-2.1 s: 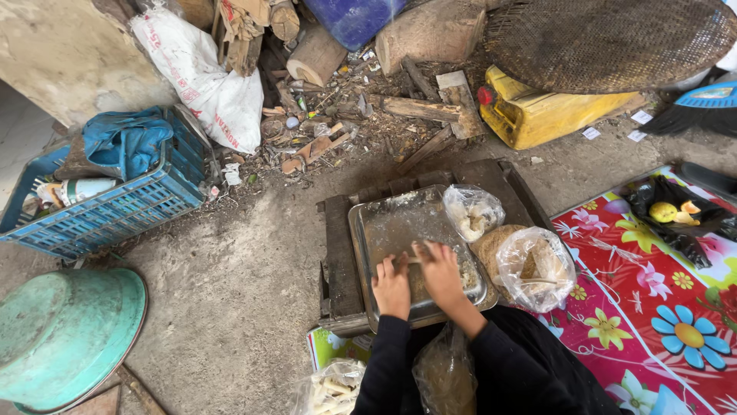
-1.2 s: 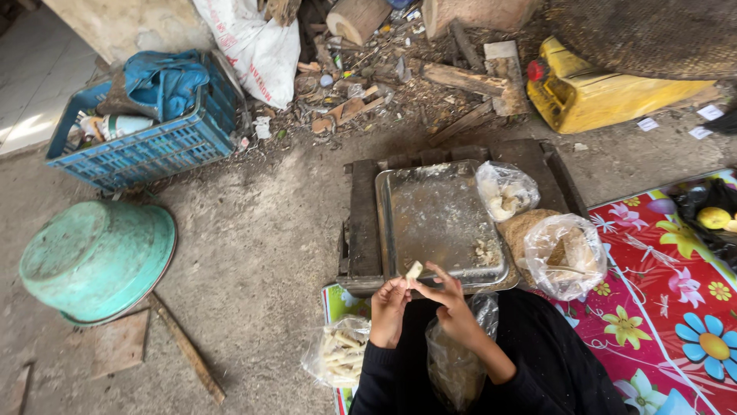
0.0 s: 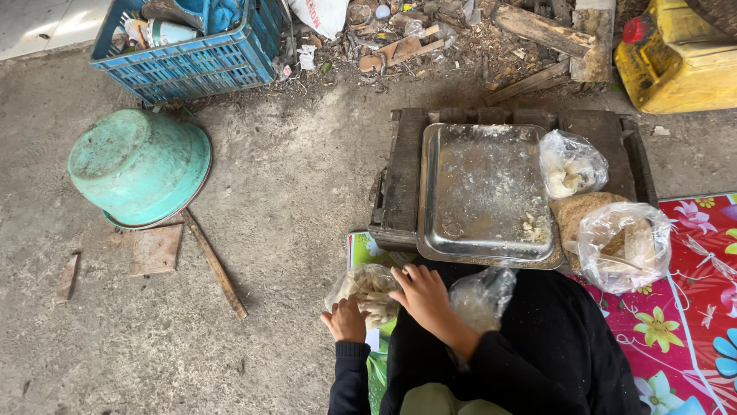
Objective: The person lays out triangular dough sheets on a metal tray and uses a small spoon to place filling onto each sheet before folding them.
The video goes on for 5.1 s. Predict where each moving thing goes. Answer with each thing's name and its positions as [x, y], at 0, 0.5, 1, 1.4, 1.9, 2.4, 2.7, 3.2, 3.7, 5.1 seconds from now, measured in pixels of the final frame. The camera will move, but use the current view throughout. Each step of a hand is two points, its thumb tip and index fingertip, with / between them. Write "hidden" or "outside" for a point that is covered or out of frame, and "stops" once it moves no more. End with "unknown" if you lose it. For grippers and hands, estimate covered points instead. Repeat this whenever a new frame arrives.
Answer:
clear plastic bag of finished rolls: [368, 293] [371, 292] [386, 292] stops
clear plastic bag of dough sheets: [478, 304] [478, 304] [489, 325] [506, 342] [520, 335] [532, 328] [543, 329] [533, 327] [520, 318] [496, 308]
stack of triangular dough sheets: hidden hidden hidden hidden hidden hidden hidden [501, 317] [485, 321] [480, 215]
left hand: [366, 313]/[355, 302] [351, 303]/[346, 304] [381, 294]/[367, 281] [508, 323]/[502, 317] [561, 375]/[569, 364] [496, 286]/[492, 272] [503, 287]/[508, 292] [484, 280]/[497, 285] [468, 275]/[482, 276] [481, 213]/[479, 210]
right hand: [394, 293]/[398, 272] [397, 273]/[401, 271] [509, 300]/[508, 279] [537, 315]/[530, 308] [520, 347]/[513, 324] [529, 315]/[537, 286] [531, 307]/[545, 280] [524, 309]/[525, 294] [504, 320]/[502, 303] [496, 223]/[501, 219]

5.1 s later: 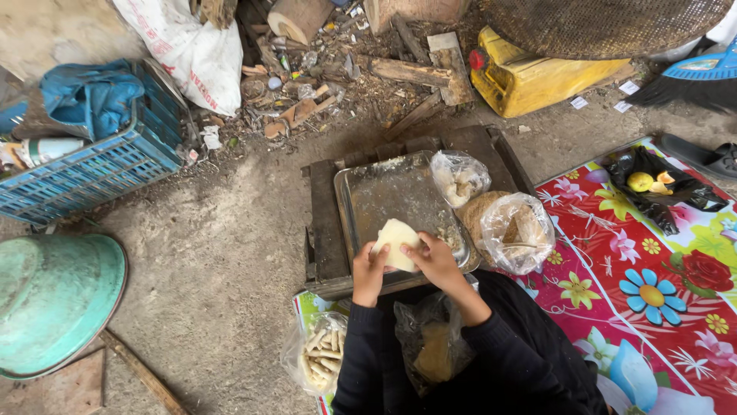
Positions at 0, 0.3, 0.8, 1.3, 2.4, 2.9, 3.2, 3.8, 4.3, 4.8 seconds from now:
triangular dough sheet: hidden hidden [397, 259] [396, 186] [391, 176] stops
left hand: [388, 245]/[388, 242] [378, 244]/[367, 223] [382, 256]/[379, 250] [387, 159]/[371, 141] [378, 162]/[376, 161] [389, 200]/[385, 200] [390, 202]/[386, 200] [378, 200]/[371, 199] [376, 246]/[373, 239] [373, 226]/[375, 222]
right hand: [403, 250]/[408, 245] [423, 250]/[423, 235] [405, 243]/[405, 240] [409, 172]/[408, 175] [418, 188]/[421, 190] [414, 189]/[414, 187] [417, 190]/[417, 188] [415, 186]/[427, 174] [406, 242]/[407, 234] [395, 231]/[395, 227]

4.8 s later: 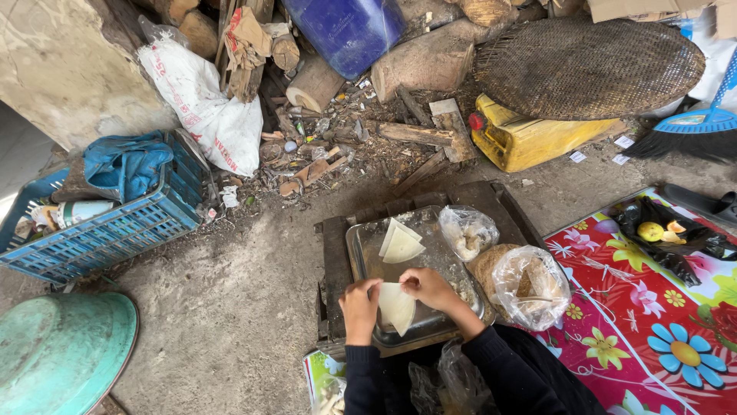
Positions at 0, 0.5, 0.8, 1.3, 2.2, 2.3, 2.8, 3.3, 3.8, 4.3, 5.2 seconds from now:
triangular dough sheet: [396, 304] [409, 254] [397, 258] [407, 260] [405, 254] stops
triangular dough sheet: hidden hidden hidden hidden hidden hidden [394, 300] [391, 301] [404, 269] [408, 266] [409, 261]
left hand: [378, 283]/[380, 278] [389, 287]/[380, 276] [383, 274]/[377, 262] [397, 273]/[391, 266] [395, 278]/[391, 272] [391, 275]/[389, 269] [407, 327]/[398, 314] [391, 320]/[389, 318] [393, 305]/[387, 297] [400, 329]/[395, 318] [384, 308]/[384, 309]
right hand: [401, 287]/[400, 283] [423, 255]/[423, 252] [405, 259]/[403, 254] [420, 257]/[421, 256] [420, 254]/[422, 250] [424, 257]/[428, 244] [403, 289]/[404, 284] [402, 284]/[402, 282] [425, 266]/[424, 266] [425, 264]/[426, 260] [408, 309]/[404, 300]

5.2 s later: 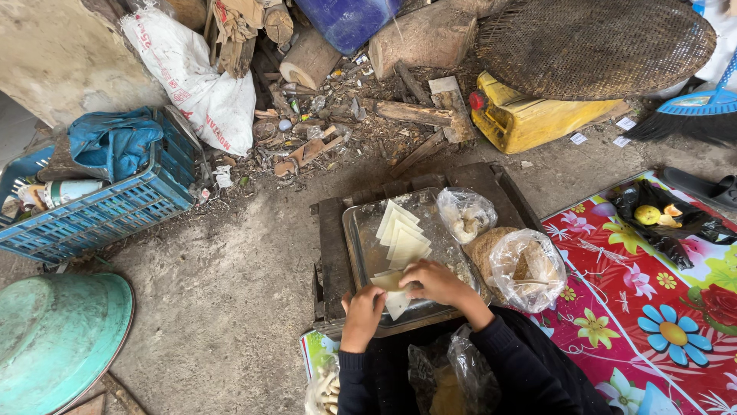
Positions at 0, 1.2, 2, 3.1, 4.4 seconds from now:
left hand: [383, 295]/[383, 296] [406, 326]/[400, 306] [404, 290]/[403, 288] [395, 296]/[395, 292] [400, 268]/[400, 259]
right hand: [408, 296]/[403, 287] [443, 283]/[427, 274] [437, 273]/[437, 267] [412, 303]/[410, 292] [423, 264]/[416, 262]

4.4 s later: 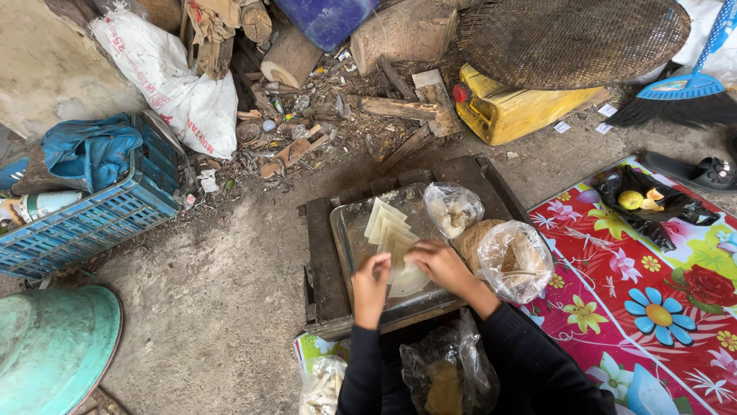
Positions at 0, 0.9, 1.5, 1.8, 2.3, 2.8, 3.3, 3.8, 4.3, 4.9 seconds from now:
left hand: [389, 264]/[389, 255] [393, 272]/[391, 271] [408, 300]/[406, 298] [387, 265]/[386, 263] [403, 302]/[401, 300] [406, 302]/[400, 301] [382, 305]/[379, 298] [385, 312]/[384, 305] [377, 318]/[375, 311] [454, 216]/[440, 217]
right hand: [412, 260]/[405, 258] [419, 251]/[417, 246] [434, 287]/[432, 281] [422, 250]/[419, 246] [436, 283]/[430, 276] [474, 248]/[455, 236] [458, 230]/[456, 220] [455, 226]/[449, 218] [454, 214]/[446, 216] [462, 248]/[454, 231]

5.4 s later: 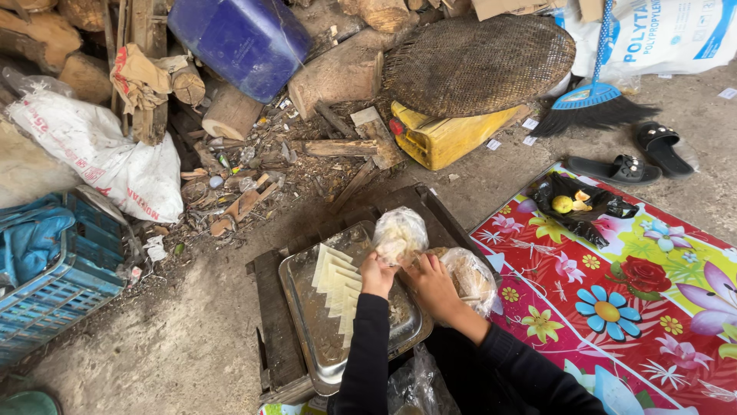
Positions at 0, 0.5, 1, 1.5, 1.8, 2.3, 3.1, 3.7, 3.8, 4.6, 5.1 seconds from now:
small clear plastic bag of pale filling: [400, 236] [393, 262] [390, 273] [391, 275] [390, 274] [408, 236] [424, 234] [418, 239] stops
pinch of pale filling: hidden hidden hidden hidden hidden [442, 282] [449, 299] [359, 319] [354, 321] [362, 329] [362, 325]
left hand: [375, 247]/[386, 238] [363, 266]/[379, 261] [378, 292]/[379, 279] [377, 295]/[372, 282] [374, 285]/[370, 274] [402, 230]/[397, 218] [403, 238]/[387, 226] [361, 346]/[335, 329] [366, 344]/[341, 325] stops
right hand: [421, 290]/[406, 263] [423, 285]/[400, 261] [416, 311]/[392, 290] [420, 323]/[391, 310] [423, 325]/[402, 317] [451, 298]/[440, 279] [463, 315]/[449, 296] [386, 326]/[361, 318] [375, 330]/[357, 319] [383, 325]/[363, 328] [389, 319]/[360, 312]

